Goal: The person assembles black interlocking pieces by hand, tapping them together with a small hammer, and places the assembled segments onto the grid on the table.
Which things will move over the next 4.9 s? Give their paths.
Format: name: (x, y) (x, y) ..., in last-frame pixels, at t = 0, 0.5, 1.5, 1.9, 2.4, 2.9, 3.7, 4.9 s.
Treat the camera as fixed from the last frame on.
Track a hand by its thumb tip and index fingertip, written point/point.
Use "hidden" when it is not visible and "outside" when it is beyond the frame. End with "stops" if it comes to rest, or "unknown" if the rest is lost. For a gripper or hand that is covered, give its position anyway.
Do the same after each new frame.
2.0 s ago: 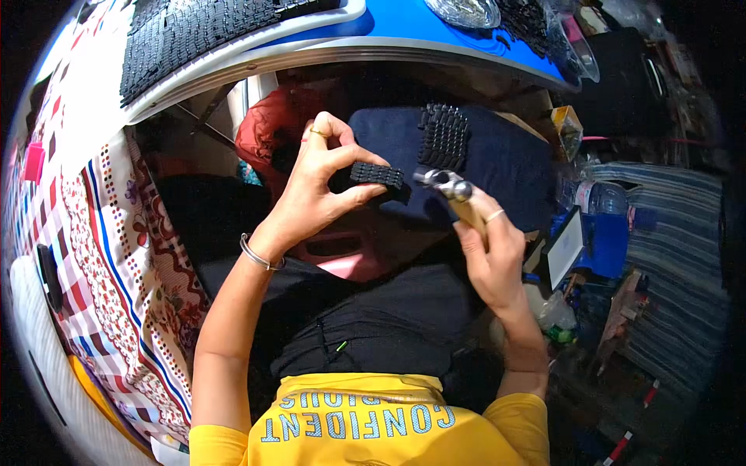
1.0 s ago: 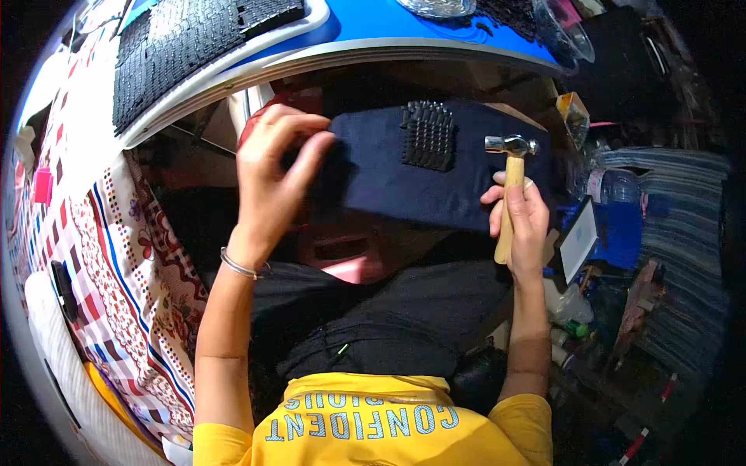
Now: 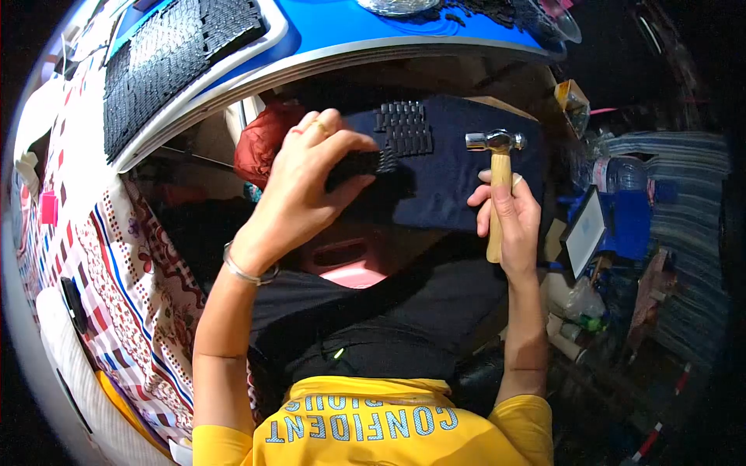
small ball-peen hammer with wooden handle: (500, 182) (495, 182) (430, 192) (407, 177) (406, 197) (403, 181) (393, 196) (397, 180)
block of black interlocking links: (371, 162) (344, 177) (341, 180) stops
left hand: (363, 182)/(372, 150) (341, 194)/(345, 163) unknown
right hand: (496, 184)/(480, 174) (488, 186)/(477, 173) (422, 220)/(415, 192) (420, 207)/(416, 178) (421, 223)/(416, 193) (409, 208)/(405, 181) (408, 221)/(404, 189) (400, 205)/(399, 179)

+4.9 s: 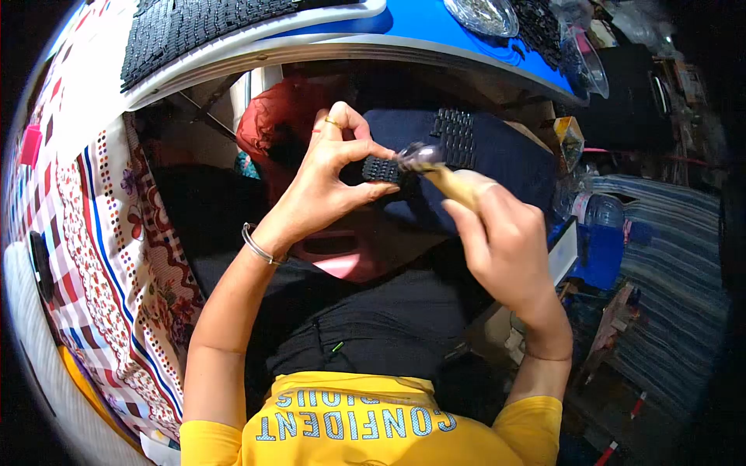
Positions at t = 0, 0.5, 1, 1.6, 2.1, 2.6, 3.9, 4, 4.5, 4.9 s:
small ball-peen hammer with wooden handle: (453, 184) (454, 185) (452, 187) (435, 192) (435, 191) (446, 182) (397, 223) (367, 233) (407, 232) (495, 217)
block of black interlocking links: (386, 169) (388, 170) (387, 170) (386, 169) (385, 169) hidden (383, 170) (390, 173) (387, 170) (295, 122)
right hand: (450, 208)/(456, 184) (450, 208)/(448, 181) (445, 211)/(449, 182) (441, 219)/(449, 185) (437, 217)/(442, 185) (440, 208)/(443, 177) (401, 232)/(410, 204) (387, 237)/(396, 213) (412, 240)/(421, 217) (476, 230)/(486, 205)

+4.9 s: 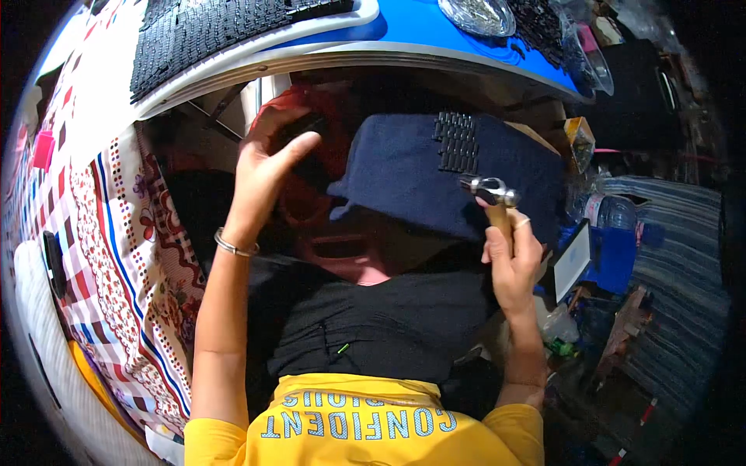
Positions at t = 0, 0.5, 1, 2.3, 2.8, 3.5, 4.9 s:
small ball-peen hammer with wooden handle: (499, 219) (505, 215) (519, 209) (517, 209) (462, 180) (470, 203) (456, 187)
thin block of black interlocking links: (457, 141) (457, 141) (457, 141) (395, 168) stops
left hand: (316, 140)/(312, 126) (281, 132)/(277, 128) (451, 159)/(454, 110) (399, 181)/(407, 160) (398, 181)/(404, 160) (398, 184)/(403, 166) (405, 185)/(400, 164)
right hand: (479, 232)/(489, 207) (496, 222)/(494, 206) (516, 212)/(498, 206) (513, 211)/(494, 203) (451, 194)/(444, 175) (469, 228)/(476, 203) (467, 217)/(473, 189)

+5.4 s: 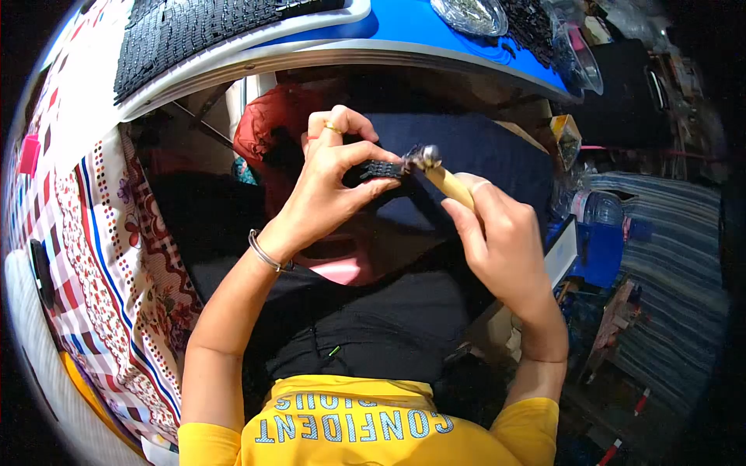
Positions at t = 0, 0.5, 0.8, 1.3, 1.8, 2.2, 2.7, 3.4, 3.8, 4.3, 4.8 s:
small ball-peen hammer with wooden handle: (450, 185) (442, 186) (443, 191) (434, 185) (435, 188) (443, 185) (440, 186) (446, 181) (455, 192) (465, 200) (373, 231)
right hand: (457, 215)/(462, 190) (453, 215)/(460, 185) (447, 215)/(449, 187) (443, 210)/(439, 186) (441, 213)/(443, 187) (437, 204)/(437, 180) (434, 208)/(435, 183) (445, 210)/(450, 184) (453, 218)/(456, 195) (462, 223)/(467, 198) (380, 241)/(394, 213)

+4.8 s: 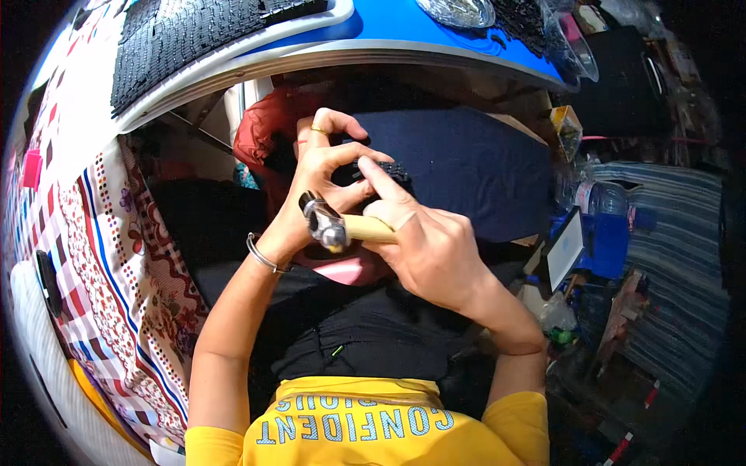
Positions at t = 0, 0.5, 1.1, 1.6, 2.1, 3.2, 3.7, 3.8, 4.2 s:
small ball-peen hammer with wooden handle: (367, 230) (415, 226) (502, 195) (503, 198) (502, 199) hidden hidden (501, 199) hidden
stack of black interlocking links: hidden hidden hidden hidden (142, 8) (146, 12) (146, 10) (146, 12) (133, 25)
left hand: (381, 185)/(381, 164) (379, 180)/(384, 163) (270, 137)/(265, 132) (353, 83)/(335, 75) (138, 15)/outside (146, 24)/outside (142, 28)/outside (138, 34)/outside (123, 44)/outside
right hand: (375, 239)/(387, 210) (400, 236)/(412, 212) (497, 198)/(483, 190) stops

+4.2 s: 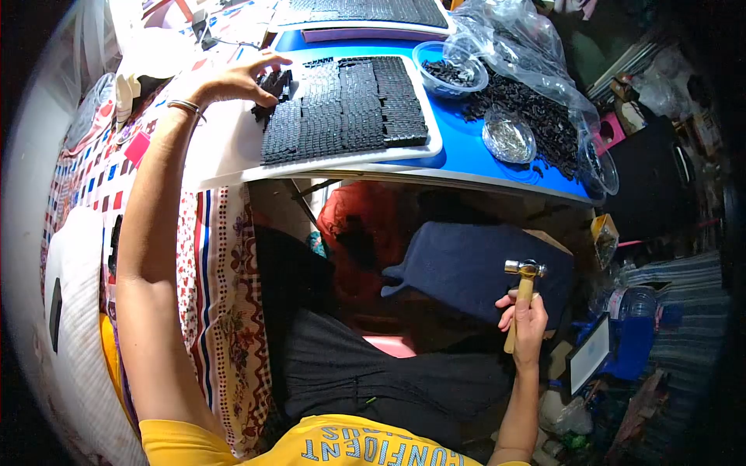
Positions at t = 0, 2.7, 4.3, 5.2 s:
small ball-peen hammer with wooden handle: hidden (545, 294) (477, 255) (471, 255)
stack of black interlocking links: (274, 90) (508, 253) stops
block of black interlocking links: hidden (496, 287) (441, 272) (441, 272)
left hand: (266, 103)/(289, 64) (476, 290)/(492, 278) unknown

